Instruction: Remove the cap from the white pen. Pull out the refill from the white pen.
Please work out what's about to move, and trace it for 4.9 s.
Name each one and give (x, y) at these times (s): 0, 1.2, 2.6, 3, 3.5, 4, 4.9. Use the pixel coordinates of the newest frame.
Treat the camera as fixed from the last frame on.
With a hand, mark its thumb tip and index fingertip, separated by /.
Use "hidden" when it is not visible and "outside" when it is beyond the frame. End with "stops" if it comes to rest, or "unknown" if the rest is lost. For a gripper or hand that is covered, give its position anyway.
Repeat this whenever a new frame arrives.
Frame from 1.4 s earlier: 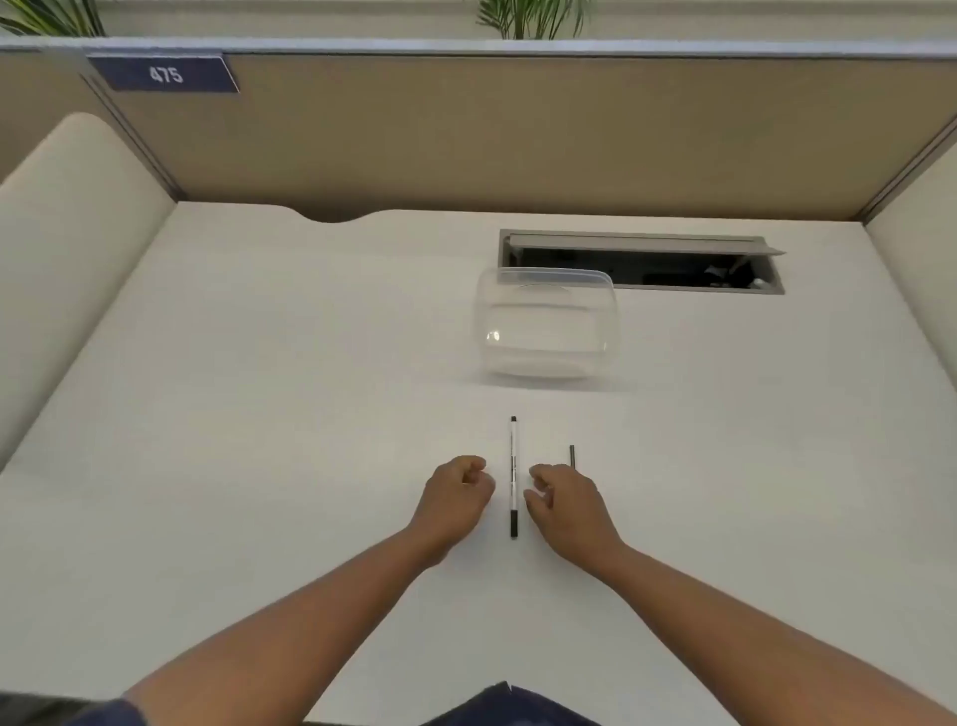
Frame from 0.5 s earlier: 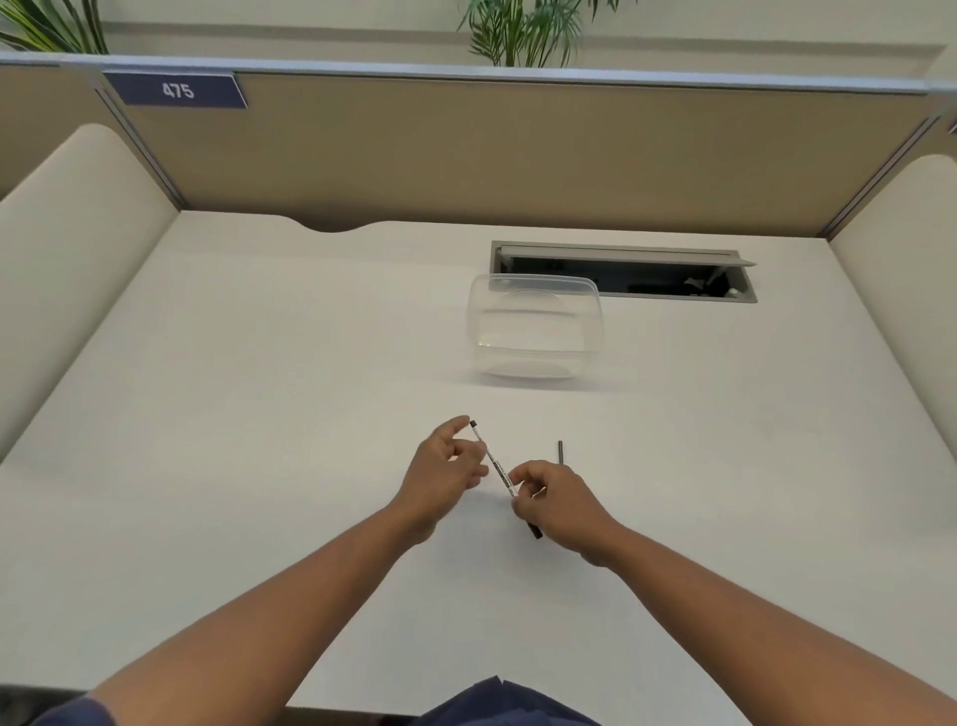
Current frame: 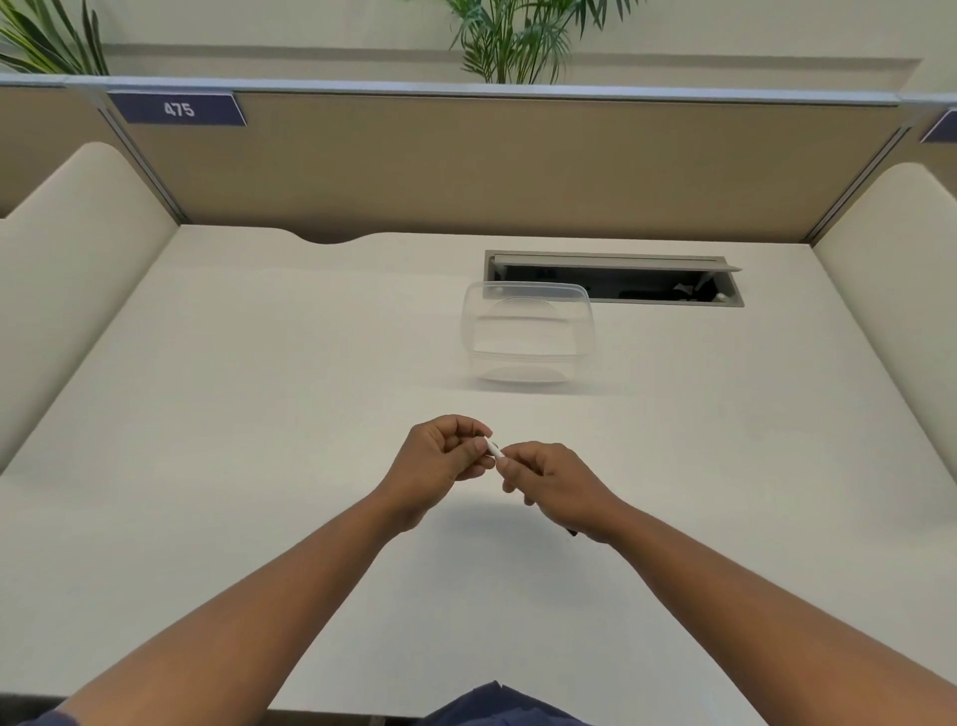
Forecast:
white pen with black cap: (523, 481) (559, 481) (567, 482) (565, 468) (568, 477) (517, 440) (474, 452)
left hand: (481, 442)/(487, 438) (485, 480)/(480, 498) (501, 476)/(477, 489) (499, 467)/(479, 485) (501, 476)/(471, 487) (517, 442)/(521, 454) (533, 461)/(533, 456)
right hand: (501, 461)/(500, 481) (509, 475)/(538, 492) (525, 477)/(532, 495) (519, 471)/(524, 485) (533, 482)/(530, 493) (519, 449)/(498, 437) (550, 455)/(549, 476)

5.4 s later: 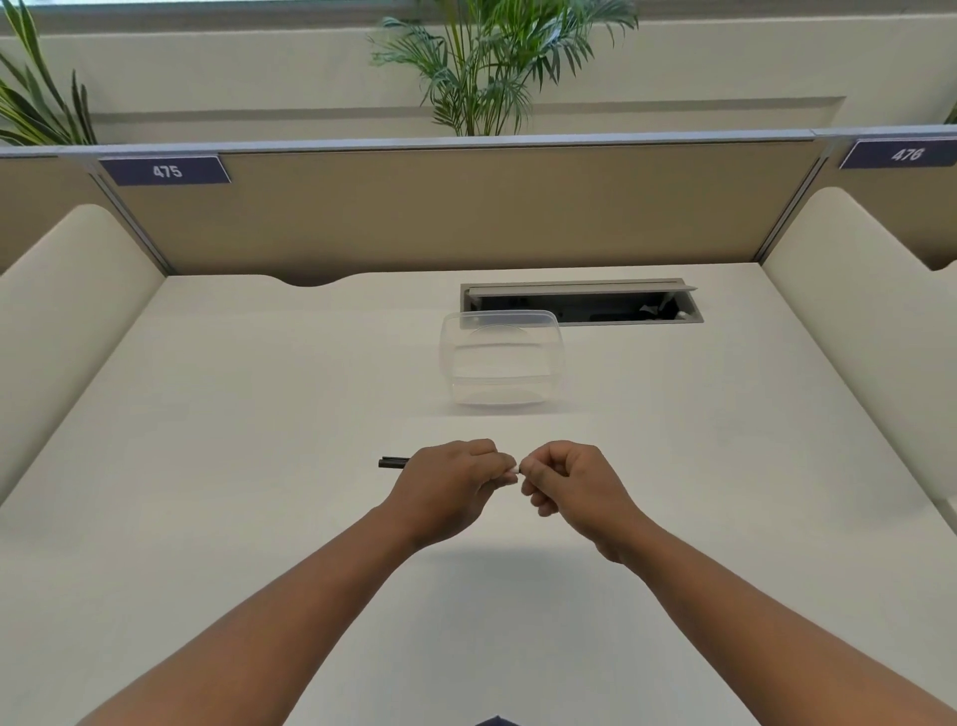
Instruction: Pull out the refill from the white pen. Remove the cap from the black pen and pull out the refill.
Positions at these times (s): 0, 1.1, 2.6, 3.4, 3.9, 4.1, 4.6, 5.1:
white pen with black cap: (450, 470) (451, 474) (451, 492) (451, 492) (450, 498) (448, 497) (448, 494) (448, 488)
short black end plug: hidden hidden hidden hidden (521, 503) (527, 503) (575, 476) (572, 474)
left hand: (510, 471)/(509, 471) (509, 476)/(509, 473) (507, 497)/(509, 498) (508, 491)/(520, 489) (508, 502)/(518, 498) (506, 500)/(515, 494) (499, 483)/(511, 482) (498, 474)/(505, 476)
right hand: (525, 462)/(522, 479) (518, 470)/(519, 481) (516, 489)/(517, 510) (523, 494)/(525, 499) (530, 504)/(528, 511) (543, 504)/(541, 507) (584, 490)/(577, 488) (573, 484)/(578, 483)

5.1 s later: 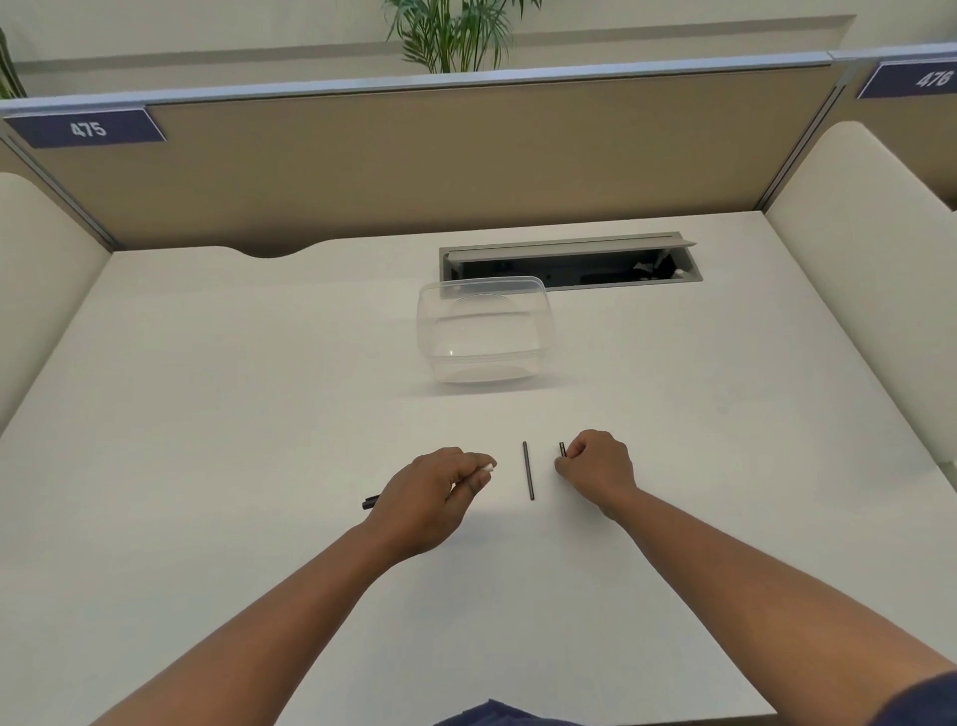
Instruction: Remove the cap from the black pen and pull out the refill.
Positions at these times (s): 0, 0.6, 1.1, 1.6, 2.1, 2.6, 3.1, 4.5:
white pen with black cap: (429, 485) (431, 482) (464, 480) (515, 445) (512, 433) (500, 431) (501, 449) (508, 442)
left hand: (483, 468)/(491, 467) (484, 464)/(492, 465) (449, 420)/(465, 419) (469, 453)/(471, 455) (442, 533)/(452, 428) (423, 545)/(448, 434) (423, 544)/(448, 434) (501, 478)/(496, 466)
right hand: (565, 466)/(571, 465) (559, 465)/(571, 464) (511, 492)/(504, 461) (514, 455)/(516, 440) (502, 441)/(500, 439) (495, 434)/(496, 435) (500, 449)/(497, 456) (505, 452)/(505, 450)

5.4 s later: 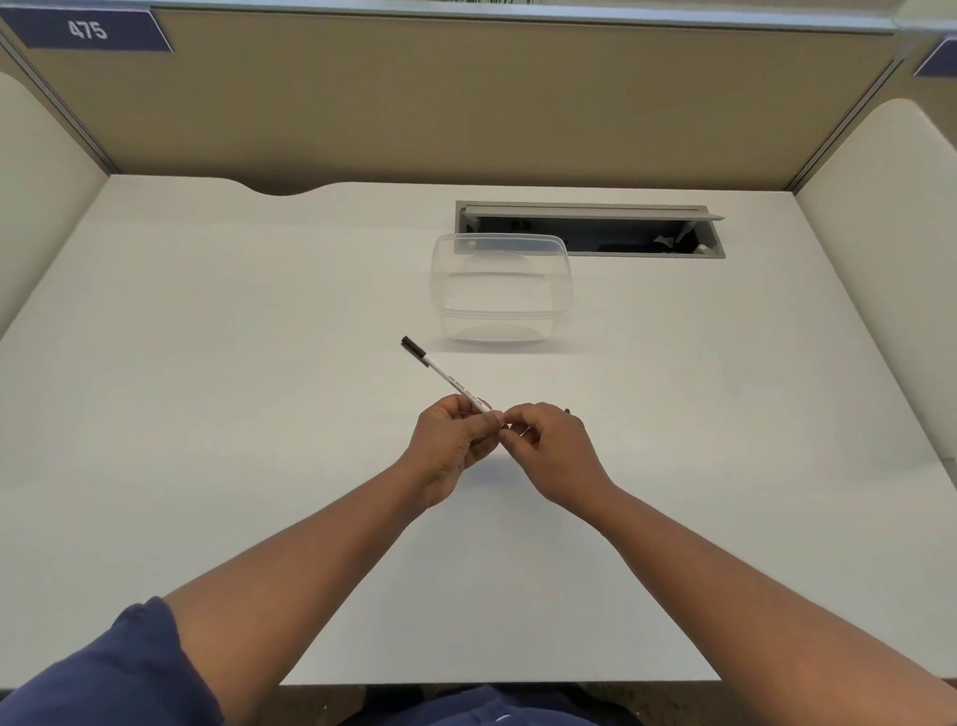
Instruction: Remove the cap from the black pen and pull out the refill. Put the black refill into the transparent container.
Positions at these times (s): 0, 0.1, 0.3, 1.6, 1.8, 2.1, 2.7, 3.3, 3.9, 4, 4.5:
white pen with black cap: (452, 382) (451, 388) (452, 395) (443, 419) (436, 417) (443, 408) (444, 380) (441, 383) (442, 382) (442, 381) (434, 399)
dark pen refill: hidden hidden hidden (528, 430) (536, 411) (530, 354) (503, 284) (495, 304) stops
left hand: (502, 419)/(490, 414) (499, 421)/(489, 416) (507, 422)/(491, 426) (454, 422)/(478, 416) (454, 415)/(474, 411) (461, 406)/(479, 404) (463, 381)/(475, 380) (458, 383)/(473, 382) (460, 380)/(475, 378) (459, 379)/(475, 377) (449, 397)/(469, 392)
right hand: (503, 434)/(497, 428) (502, 433)/(497, 432) (504, 432)/(507, 450) (531, 426)/(525, 428) (541, 408)/(538, 413) (534, 355)/(533, 359) (507, 283)/(501, 287) (504, 299)/(491, 305) (501, 283)/(493, 286) (499, 279)/(492, 283) (528, 365)/(523, 369)

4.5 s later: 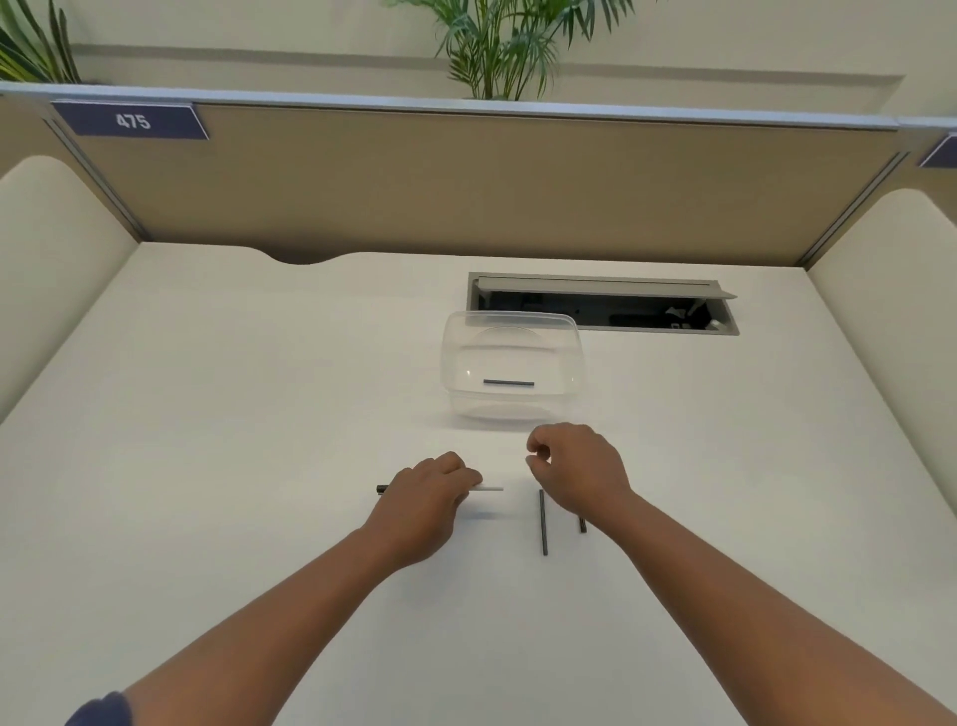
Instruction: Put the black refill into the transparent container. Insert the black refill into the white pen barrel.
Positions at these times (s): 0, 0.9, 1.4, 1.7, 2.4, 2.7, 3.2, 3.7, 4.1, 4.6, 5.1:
white pen with black cap: (440, 488) (440, 538) (464, 535) stops
short black end plug: (582, 519) (582, 519) (582, 519) (582, 519) (582, 519) (582, 519) (581, 514) (576, 518) (555, 483) (536, 500) (542, 521)
dark pen refill: (543, 522) (536, 526) (558, 482) (559, 483) hidden hidden hidden hidden hidden hidden hidden
left hand: (456, 487)/(477, 481) (459, 531)/(478, 522) (482, 523)/(500, 518) (486, 525)/(505, 519) (489, 516)/(503, 517) (482, 512)/(496, 513) (479, 513)/(495, 514) (482, 515)/(497, 519) (487, 514)/(503, 514) (488, 514)/(509, 510) (489, 529)/(515, 518)
right hand: (539, 454)/(533, 457) (547, 536)/(536, 526) (566, 490)/(568, 487) (565, 489)/(568, 486) (554, 513)/(556, 496) (589, 524)/(584, 513) (581, 530)/(590, 528) (585, 537)/(585, 538) (567, 500)/(564, 496) (555, 509)/(546, 512) (551, 522)/(537, 522)

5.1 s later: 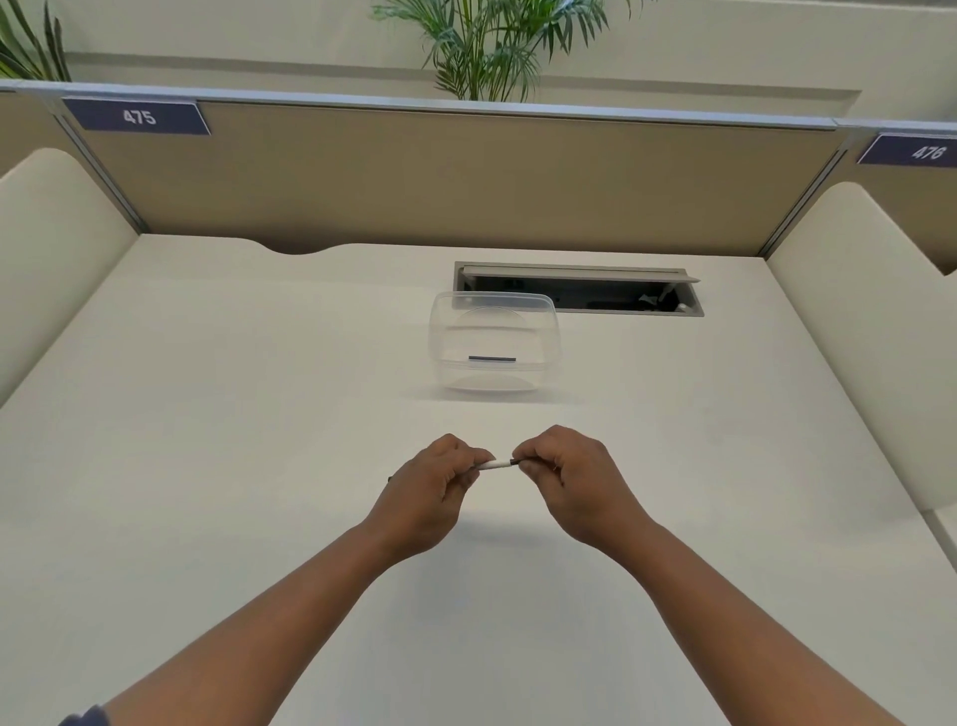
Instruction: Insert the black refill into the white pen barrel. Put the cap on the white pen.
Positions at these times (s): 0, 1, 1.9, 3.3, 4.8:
white pen with black cap: (452, 472) (449, 489) (453, 490) (457, 487) (489, 465)
left hand: (472, 470)/(495, 460) (488, 468)/(495, 492) (502, 474)/(500, 507) (509, 474)/(504, 503) (447, 468)/(454, 464)
right hand: (526, 461)/(514, 461) (521, 478)/(525, 462) (532, 480)/(550, 478) (538, 477)/(553, 466) (551, 476)/(557, 465)

